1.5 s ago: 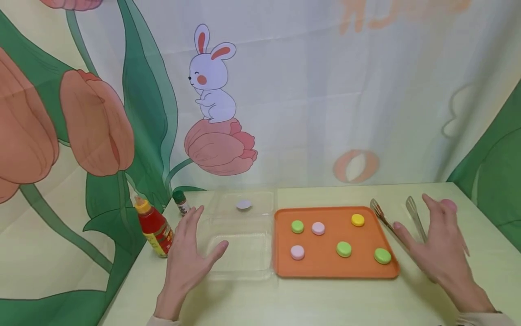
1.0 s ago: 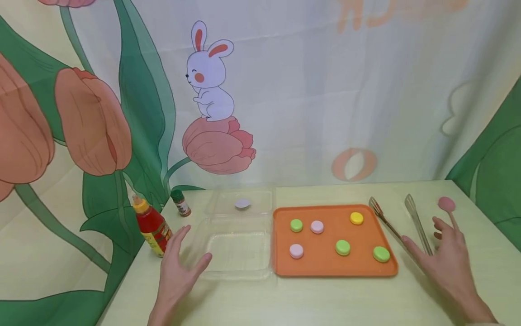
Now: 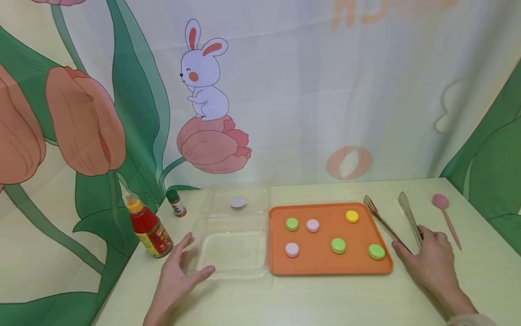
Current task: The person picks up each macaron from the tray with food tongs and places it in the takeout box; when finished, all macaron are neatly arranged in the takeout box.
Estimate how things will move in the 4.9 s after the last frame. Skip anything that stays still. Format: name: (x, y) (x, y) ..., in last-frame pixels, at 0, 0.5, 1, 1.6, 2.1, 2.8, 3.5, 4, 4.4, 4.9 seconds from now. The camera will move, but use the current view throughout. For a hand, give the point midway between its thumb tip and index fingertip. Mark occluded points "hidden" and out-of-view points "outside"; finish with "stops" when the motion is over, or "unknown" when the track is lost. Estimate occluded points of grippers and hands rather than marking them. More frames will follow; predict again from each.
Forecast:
metal food tongs: (403, 231) (403, 225) (393, 218) (382, 229) (382, 232) (381, 234) (380, 229) (358, 216) (317, 212) (263, 218)
yellow macaron: (352, 216) (352, 216) (352, 216) (352, 216) (352, 216) (352, 215) (352, 208) (329, 194) (287, 192) (235, 208)
right hand: (396, 228) (398, 226) (390, 225) (381, 235) (381, 238) (379, 240) (379, 236) (359, 225) (324, 220) (277, 224)

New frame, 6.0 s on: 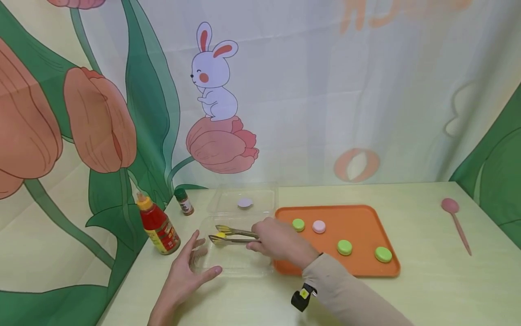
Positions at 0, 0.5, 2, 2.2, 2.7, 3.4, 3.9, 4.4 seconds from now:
metal food tongs: (243, 236) (243, 238) (314, 200) (328, 196) (366, 214) (406, 252) (410, 269) (408, 274)
right hand: (254, 241) (255, 241) (320, 214) (334, 213) (369, 226) (406, 259) (411, 276) (408, 281)

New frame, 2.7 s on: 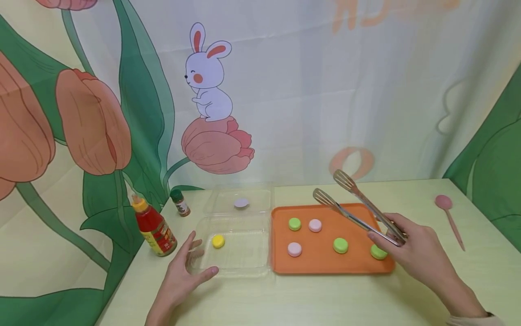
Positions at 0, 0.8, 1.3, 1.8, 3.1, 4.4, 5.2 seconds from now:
metal food tongs: (361, 212) (400, 249) (405, 265) (403, 270) (397, 250) (265, 228) (254, 234)
green macaron: (379, 252) (379, 252) (379, 252) (379, 252) (370, 228) (242, 220) (235, 229)
right hand: (364, 224) (401, 256) (405, 272) (403, 278) (397, 260) (277, 236) (264, 239)

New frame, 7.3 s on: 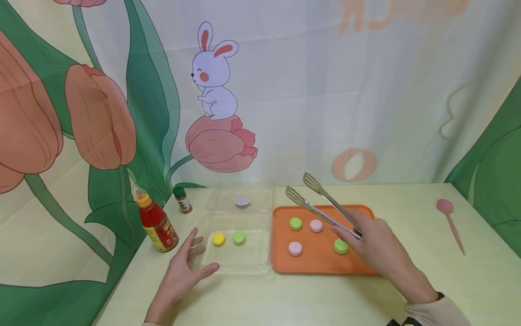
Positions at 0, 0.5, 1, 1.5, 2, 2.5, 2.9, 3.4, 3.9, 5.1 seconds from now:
metal food tongs: (328, 210) (342, 228) (341, 235) (341, 235) (340, 236) (334, 225) (306, 224) (283, 232) (278, 235) (277, 235)
pink macaron: (316, 225) (316, 225) (316, 225) (318, 224) (318, 223) (310, 210) (280, 210) (259, 224) (255, 231) (256, 238)
right hand: (329, 218) (345, 238) (345, 245) (344, 246) (344, 246) (338, 238) (315, 235) (293, 241) (287, 239) (283, 241)

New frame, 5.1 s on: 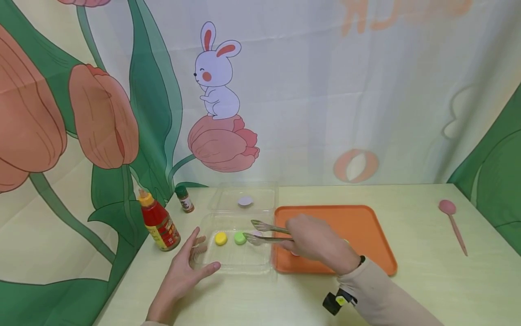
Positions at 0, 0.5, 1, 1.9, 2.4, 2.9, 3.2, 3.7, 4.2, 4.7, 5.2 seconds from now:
metal food tongs: (278, 235) (303, 217) (340, 220) (373, 260) (373, 261) (373, 262) (371, 260) (369, 254) (356, 240) (304, 230) (254, 243)
green macaron: (343, 245) (343, 245) (343, 245) (343, 245) (343, 245) (345, 243) (345, 242) (343, 236) (328, 223) (277, 217) (230, 238)
right hand: (285, 240) (309, 230) (344, 233) (376, 272) (376, 272) (376, 273) (373, 270) (373, 265) (361, 254) (315, 242) (271, 249)

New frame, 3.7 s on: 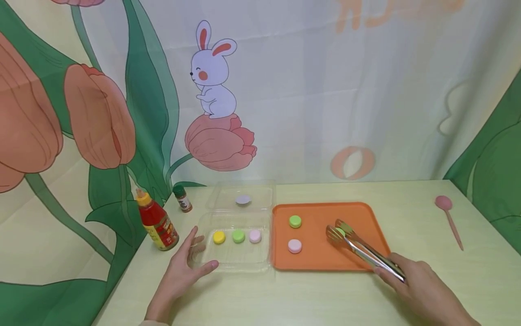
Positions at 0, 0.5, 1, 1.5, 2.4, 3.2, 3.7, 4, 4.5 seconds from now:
metal food tongs: (366, 251) (353, 237) (302, 227) (252, 241) (237, 253) (238, 248) (262, 221) (300, 213) (322, 231)
green macaron: (339, 233) (325, 220) (275, 215) (227, 236) (217, 252) (218, 256) stops
right hand: (370, 261) (358, 251) (313, 240) (269, 247) (250, 256) (254, 251) (278, 236) (307, 228) (328, 243)

